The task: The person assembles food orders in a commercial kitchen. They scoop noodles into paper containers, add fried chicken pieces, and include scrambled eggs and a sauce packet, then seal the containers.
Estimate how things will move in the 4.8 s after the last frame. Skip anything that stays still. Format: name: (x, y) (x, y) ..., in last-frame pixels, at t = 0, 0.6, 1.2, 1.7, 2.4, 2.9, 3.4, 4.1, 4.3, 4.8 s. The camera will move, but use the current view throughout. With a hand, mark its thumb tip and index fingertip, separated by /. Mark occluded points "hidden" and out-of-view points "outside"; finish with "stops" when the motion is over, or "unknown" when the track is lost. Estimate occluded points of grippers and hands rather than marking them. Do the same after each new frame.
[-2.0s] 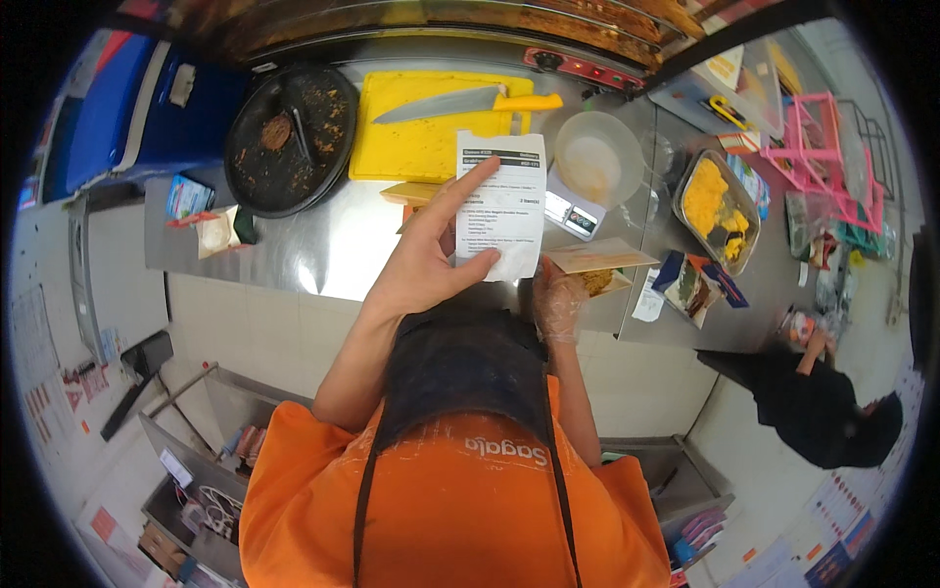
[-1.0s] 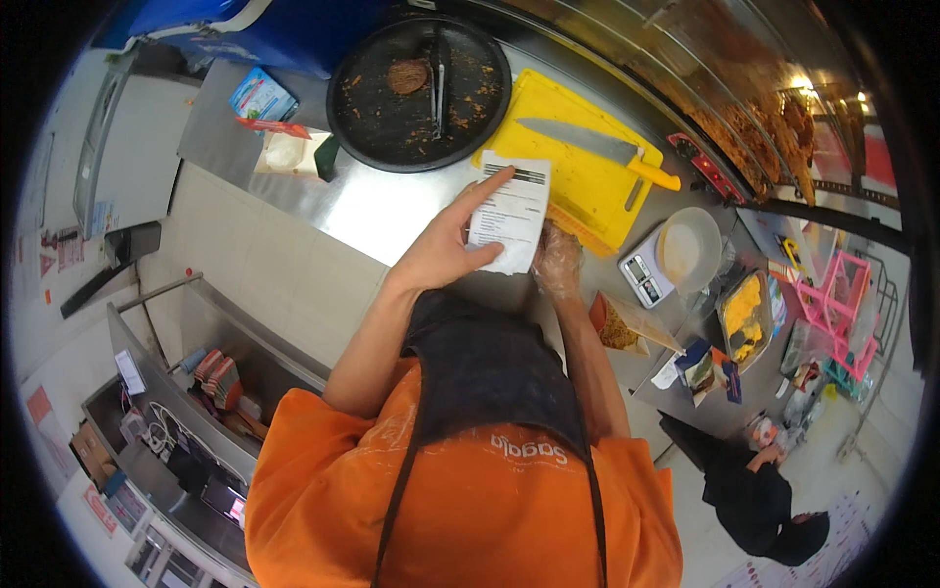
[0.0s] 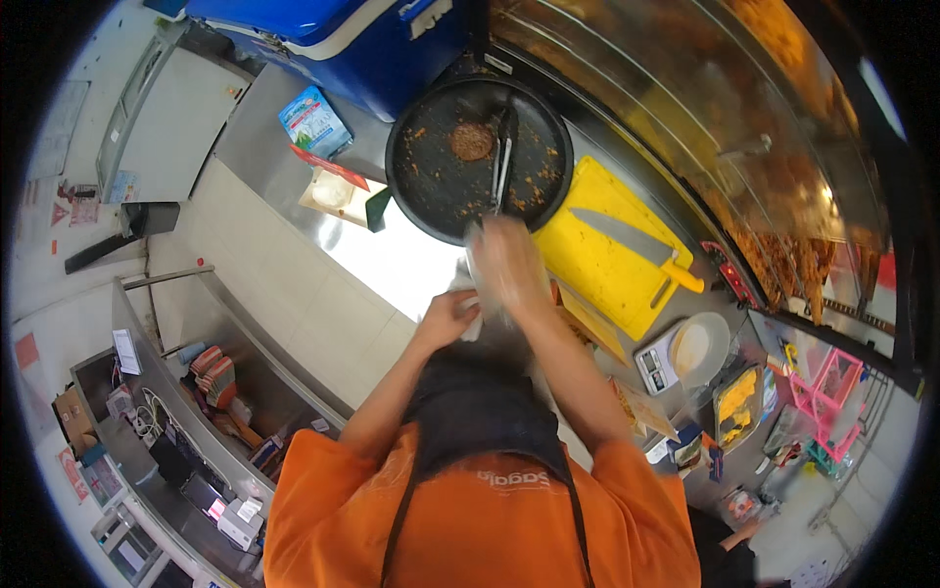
white order receipt: (472, 312) (393, 287) (520, 237) (554, 193) (570, 197) (555, 215) (476, 322) (503, 301) (549, 406) (576, 379)
yellow-handled knife: (642, 244) (642, 244) (642, 246) (623, 244) (616, 230) (629, 216) (662, 235) stops
round brown meat patty: (470, 141) (548, 228) (558, 233) (597, 211) (605, 227) (609, 226) (595, 219) (627, 448) (609, 419) (603, 411)
left hand: (475, 311)/(475, 295) (401, 287)/(402, 273) (548, 262)/(534, 256) (587, 227)/(571, 210) (586, 241)/(581, 220) (563, 246)/(564, 230) (488, 318)/(483, 303) (523, 314)/(516, 303) (575, 401)/(563, 387) (586, 399)/(580, 390)
right hand: (480, 240)/(491, 230) (536, 232)/(552, 208) (663, 293)/(672, 294) (638, 280)/(631, 311) (625, 264)/(621, 295) (640, 254)/(650, 268) (586, 223)/(603, 200) (622, 442)/(619, 436) (614, 411)/(611, 406) (606, 398)/(610, 404)

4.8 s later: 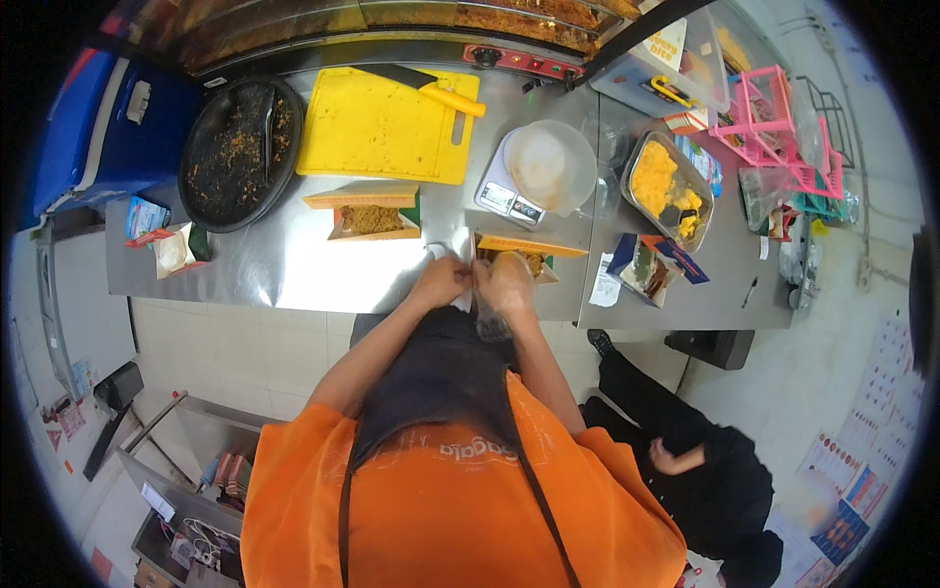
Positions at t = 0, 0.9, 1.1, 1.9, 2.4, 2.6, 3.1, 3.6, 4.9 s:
white order receipt: (448, 268) (316, 308) (332, 320) (186, 84) (248, 20) (203, 49) (202, 28) hidden (260, 270)
sliding glass warmer door: (264, 10) (264, 10) (264, 10) (205, 5) outside outside outside outside outside
left hand: (470, 280)/(465, 276) (318, 293)/(326, 293) (330, 303)/(337, 301) (187, 72)/(155, 72) (258, 9)/(229, 15) (214, 27)/(184, 41) outside (318, 38)/(322, 7) (250, 281)/(246, 277)
right hand: (482, 264)/(499, 269) (578, 203)/(576, 210) (546, 234)/(554, 235) (597, 207)/(615, 218) (359, 9)/outside outside (352, 1)/outside unknown

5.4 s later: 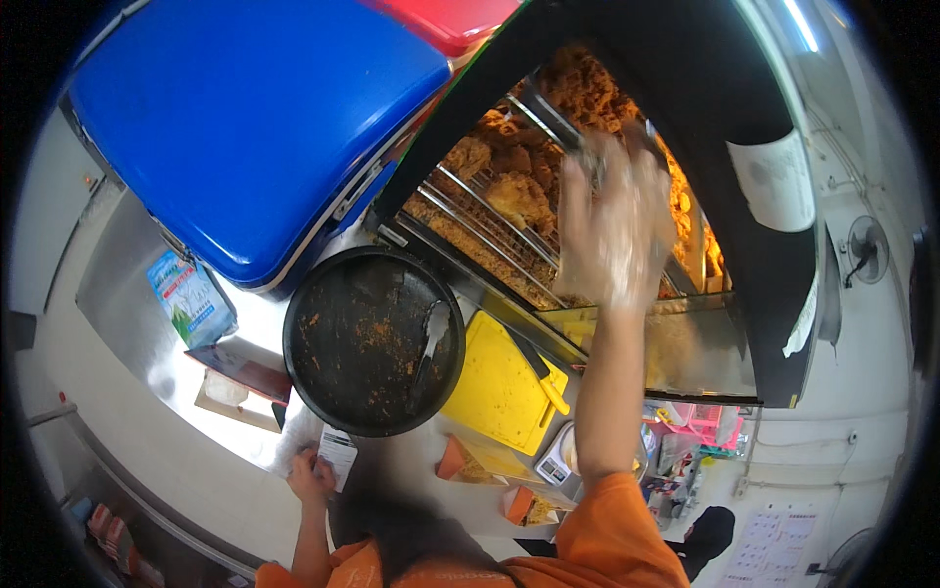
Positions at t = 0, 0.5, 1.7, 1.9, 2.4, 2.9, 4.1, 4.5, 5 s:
white order receipt: (336, 456) (337, 453) (310, 453) (310, 473) (364, 496) (425, 440) (417, 471) (384, 456) (323, 454)
translucent plastic bowl: (584, 445) (584, 445) (584, 445) (584, 445) (584, 445) (585, 504) (587, 445) stops
handful of fried chicken pieces: hidden hidden (599, 441) (573, 443) (573, 443) (578, 501) (476, 473) stops
left hand: (319, 459)/(312, 450) (320, 458)/(314, 448) (292, 447)/(279, 434) (299, 456)/(285, 435) (357, 484)/(356, 473) (431, 456)/(427, 441) (412, 471)/(419, 443) (380, 464)/(374, 426) (322, 465)/(305, 428)
right hand: (577, 162)/(599, 153) (562, 75)/(568, 79) (595, 433)/(592, 425) (597, 443)/(602, 430) (583, 448)/(581, 450) (600, 516)/(592, 507) (583, 457)/(575, 457) (591, 365)/(606, 344) (591, 83)/(597, 78)

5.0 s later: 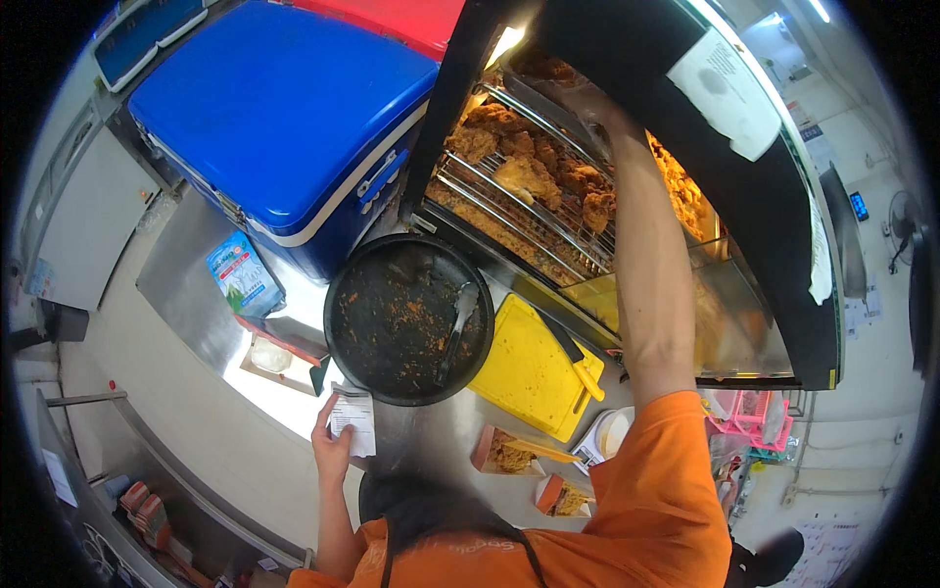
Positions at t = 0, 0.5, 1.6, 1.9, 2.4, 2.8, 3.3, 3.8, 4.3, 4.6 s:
white order receipt: (352, 420) (352, 406) (367, 368) (378, 366) (397, 377) (426, 413) (465, 472) (526, 499) (541, 517) (531, 536)
handful of fried chicken pieces: hidden hidden hidden hidden hidden hidden (643, 419) (615, 434) stops
left hand: (350, 430)/(339, 395) (351, 416)/(334, 378) (357, 438)/(322, 342) (367, 437)/(333, 340) (380, 442)/(349, 346) (403, 469)/(384, 375) (460, 517)/(438, 446) (522, 539)/(507, 477) (527, 530)/(537, 493) (531, 519)/(540, 507)
right hand: (569, 65)/(579, 61) (567, 68)/(577, 62) (598, 73)/(604, 68) (602, 82)/(608, 77) (602, 108)/(610, 99) unknown

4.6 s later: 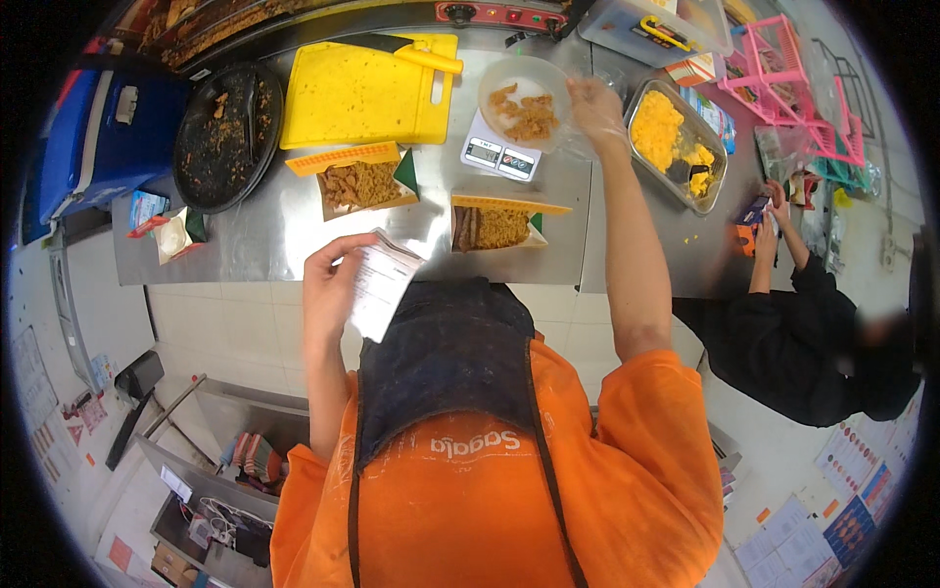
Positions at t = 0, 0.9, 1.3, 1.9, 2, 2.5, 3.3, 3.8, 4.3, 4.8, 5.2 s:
white order receipt: (379, 285) (461, 226) (442, 224) (328, 163) (308, 178) (188, 219) (221, 170) hidden hidden hidden (383, 205)
orange paper noodle box: (360, 181) (360, 181) (360, 181) (360, 181) (360, 181) (360, 181) (360, 181) (377, 187) (418, 227) (423, 231) (467, 226)
orange paper noodle box: (498, 223) (510, 207) (505, 207) (495, 216) (495, 216) (495, 216) (495, 216) (501, 216) (524, 215) (520, 219) (543, 217)
translucent plastic bowl: (526, 103) (568, 238) (579, 242) (514, 101) stops
handful of fried chicken pieces: (524, 113) (554, 244) (532, 216) stops
left hand: (362, 257)/(373, 236) (483, 211)/(518, 185) (462, 209)/(502, 193) (327, 244)/(315, 156) (312, 252)/(289, 156) (207, 284)/(164, 205) (230, 229)/(239, 191) (344, 205)/(344, 178) (373, 242)/(368, 222) (376, 242)/(370, 223) (413, 240)/(401, 216)
right hand: (564, 89)/(574, 94) (544, 267)/(576, 270) (546, 264)/(592, 275) (573, 120)/(587, 132) (577, 103)/(602, 115) (505, 48)/(540, 32) (578, 242)/(594, 242) (544, 212)/(557, 211) (567, 211)/(568, 209) (590, 212)/(592, 195) (591, 223)/(593, 221)

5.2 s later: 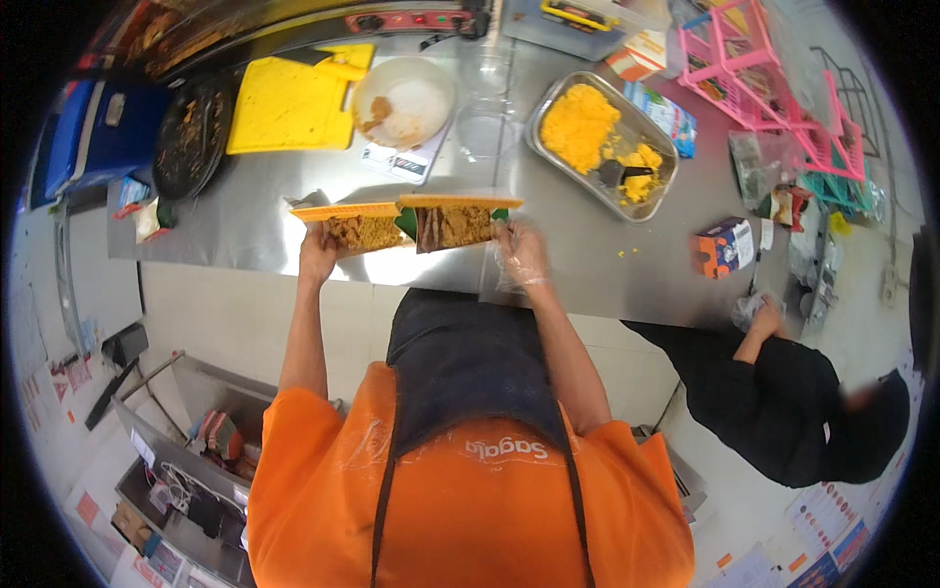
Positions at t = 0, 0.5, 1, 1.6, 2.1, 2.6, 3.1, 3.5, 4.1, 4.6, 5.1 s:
white order receipt: (305, 206) (395, 222) (364, 333) (395, 239) (565, 167) (562, 187) (561, 200) (577, 196) (570, 224) (538, 257) (529, 297)
orange paper noodle box: (360, 228) (475, 224) stops
orange paper noodle box: (458, 222) (582, 241) stops
black serving scoop: (615, 173) (615, 173) (615, 173) (615, 173) (598, 171) (644, 149) (636, 159) (630, 163) (616, 189) (683, 233) (605, 241)
left hand: (329, 239)/(323, 216) (422, 239)/(399, 213) (383, 331)/(367, 317) (420, 257)/(415, 235) (581, 173)/(564, 170) (568, 187)/(551, 197) (564, 181)/(555, 183) (573, 186)/(579, 181) (576, 272)/(562, 187) (542, 300)/(551, 256) (547, 323)/(543, 296)
right hand: (501, 229)/(508, 227) (587, 185)/(595, 183) (394, 124)/(388, 117) (632, 253)/(631, 242) (608, 181)/(611, 161) (628, 167)/(648, 141) (627, 181)/(644, 156) (611, 184)/(631, 163) (621, 203)/(628, 182) (670, 228)/(672, 241) (588, 253)/(614, 229)

